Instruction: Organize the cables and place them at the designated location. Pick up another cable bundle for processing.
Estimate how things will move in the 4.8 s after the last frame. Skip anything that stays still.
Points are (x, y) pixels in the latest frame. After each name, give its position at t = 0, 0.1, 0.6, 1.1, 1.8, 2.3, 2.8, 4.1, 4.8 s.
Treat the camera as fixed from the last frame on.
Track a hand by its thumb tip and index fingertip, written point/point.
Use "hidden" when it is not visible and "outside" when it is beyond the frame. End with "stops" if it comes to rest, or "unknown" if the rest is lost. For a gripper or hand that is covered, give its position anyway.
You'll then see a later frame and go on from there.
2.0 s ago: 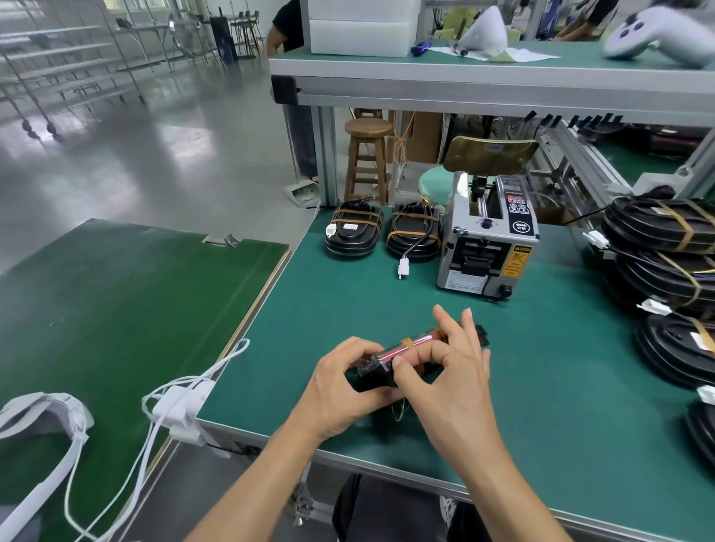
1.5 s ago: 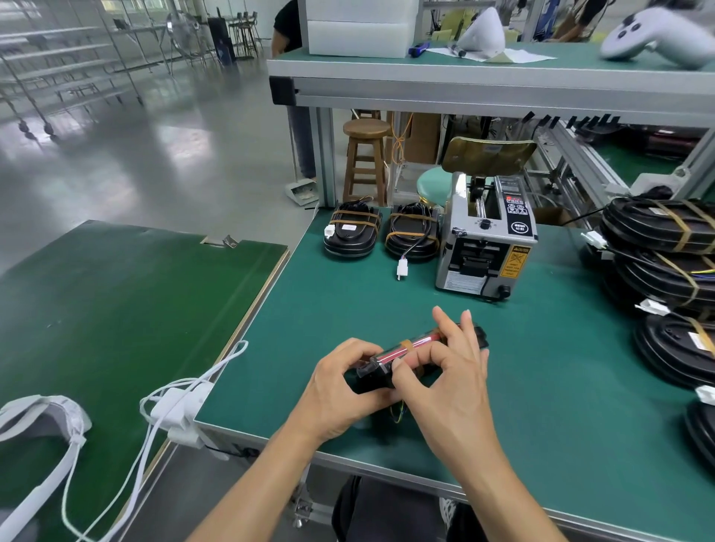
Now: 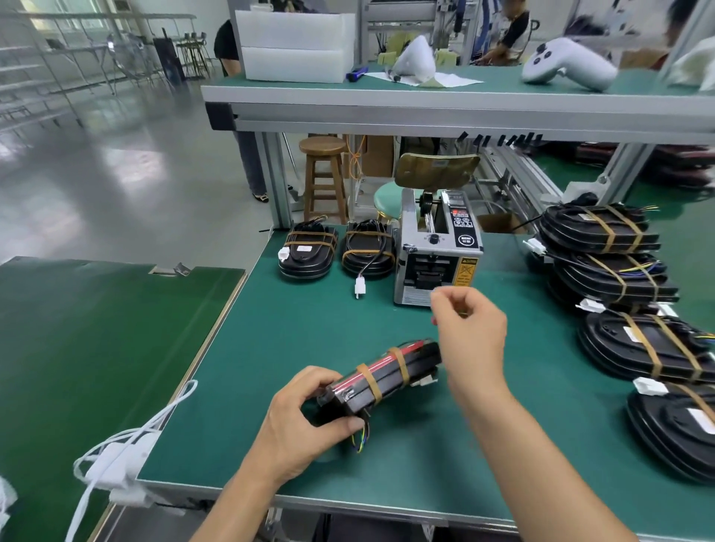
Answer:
right hand: (434, 296)/(430, 300) (442, 288)/(434, 289) (438, 266)/(437, 261) (433, 268)/(435, 267) (434, 263)/(433, 263) (438, 274)/(438, 278) (431, 276)/(436, 276) (421, 300)/(418, 303) (465, 281)/(464, 287)

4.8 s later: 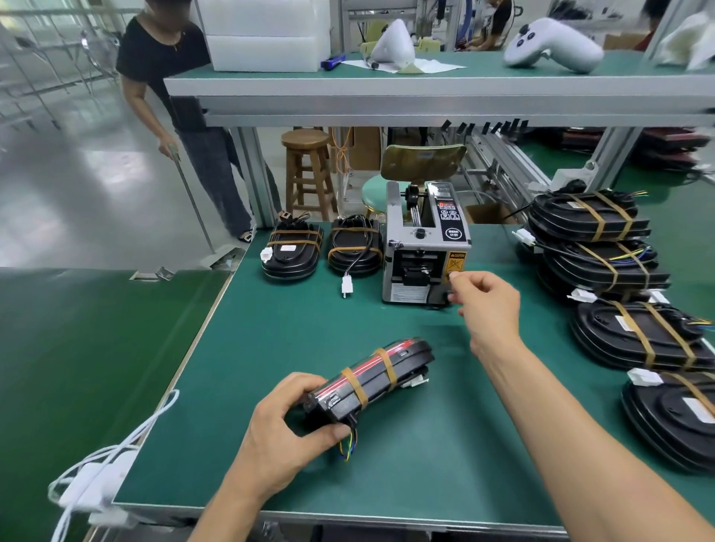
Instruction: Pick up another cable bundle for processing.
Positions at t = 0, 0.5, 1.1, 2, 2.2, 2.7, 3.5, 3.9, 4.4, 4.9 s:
small piece of black tape: hidden hidden hidden hidden hidden hidden hidden hidden (422, 280) (420, 305)
right hand: (454, 276)/(453, 282) (468, 246)/(465, 263) (435, 277)/(432, 290) (427, 269)/(428, 280) (428, 270)/(427, 279) (428, 275)/(422, 280) (434, 287)/(429, 292) (425, 278)/(428, 283) (422, 286)/(426, 293) (425, 317)/(425, 317)

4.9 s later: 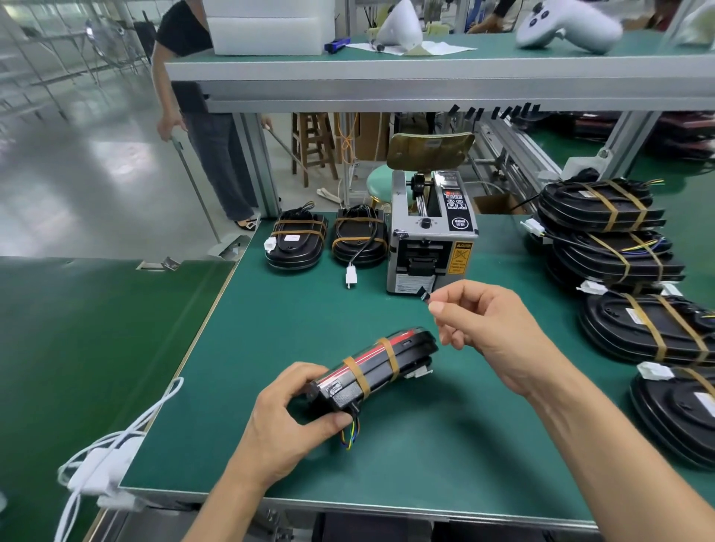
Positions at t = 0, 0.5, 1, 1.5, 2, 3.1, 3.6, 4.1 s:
small piece of black tape: (425, 295) (399, 338) (413, 339) (415, 337) hidden hidden hidden hidden
right hand: (430, 307)/(430, 307) (400, 339)/(416, 352) (413, 334)/(419, 343) (417, 332)/(419, 339) (412, 338)/(415, 349) (410, 335)/(416, 351) (412, 337)/(411, 347) (409, 331)/(414, 340)

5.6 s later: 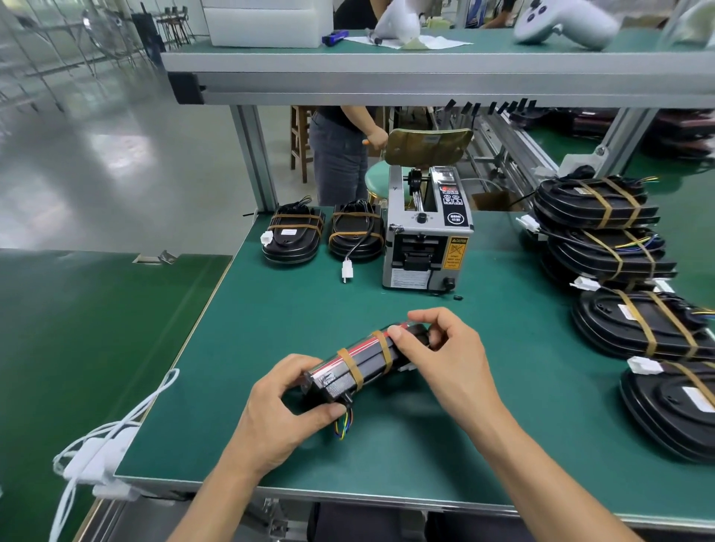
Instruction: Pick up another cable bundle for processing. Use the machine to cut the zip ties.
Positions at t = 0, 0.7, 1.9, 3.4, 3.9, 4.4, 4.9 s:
black oval lamp unit with red stripe, cable and rubber bands: (364, 364) (365, 363) (364, 362) (336, 363) (341, 354) stops
left hand: (343, 400)/(328, 367) (344, 403)/(329, 370) (346, 401)/(331, 369) (336, 405)/(317, 344) (334, 389)/(324, 350) stops
right hand: (394, 327)/(410, 321) (435, 267)/(429, 271) (419, 287)/(418, 289) (326, 343)/(372, 273) (393, 305)/(391, 322) stops

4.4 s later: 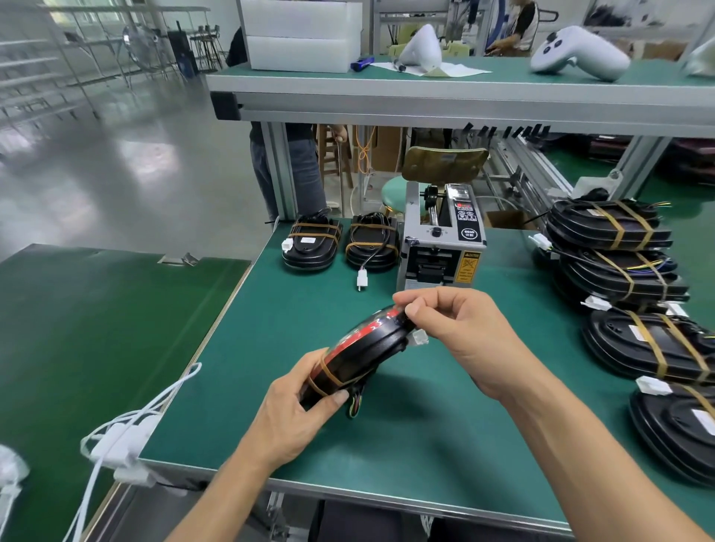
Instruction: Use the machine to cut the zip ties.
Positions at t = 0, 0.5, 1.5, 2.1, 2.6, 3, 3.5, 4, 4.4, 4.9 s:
black oval lamp unit with red stripe, cable and rubber bands: (356, 356) (355, 358) (356, 361) (358, 360) (356, 362) (355, 360) (352, 357) (355, 356) (341, 355) (371, 349)
left hand: (346, 389)/(336, 351) (347, 388)/(339, 349) (346, 391)/(342, 352) (346, 392)/(342, 352) (347, 393)/(340, 355) (347, 393)/(343, 356) (342, 392)/(336, 359) (356, 406)/(341, 341) (347, 401)/(341, 347) (351, 393)/(340, 341)
right hand: (407, 308)/(404, 322) (407, 310)/(405, 325) (408, 323)/(415, 336) (404, 317)/(408, 309) (391, 325)/(401, 303) (395, 320)/(398, 296) (416, 276)/(394, 292) (370, 313)/(363, 319) (320, 355)/(343, 342) (451, 278)/(441, 282)

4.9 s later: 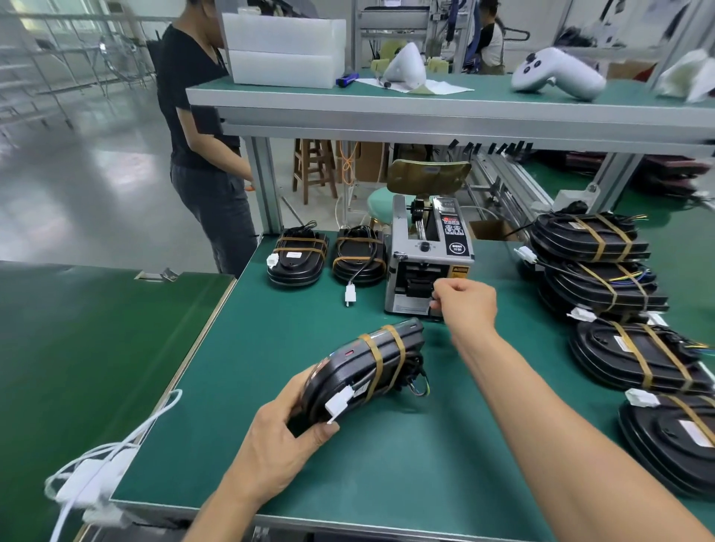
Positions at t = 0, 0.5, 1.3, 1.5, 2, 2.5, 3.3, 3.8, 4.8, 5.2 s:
black oval lamp unit with red stripe, cable and rubber bands: (362, 370) (361, 368) (363, 368) (364, 370) (353, 379) (351, 379) (349, 379) (350, 380) (361, 375) (367, 372)
right hand: (440, 293)/(430, 296) (429, 281)/(423, 284) (419, 317)/(425, 321) (420, 298)/(422, 303) (359, 348)/(358, 356) (356, 351)/(357, 360) (360, 354)/(363, 365) (358, 353)/(371, 372) (396, 301)/(400, 316) (436, 285)/(426, 287)

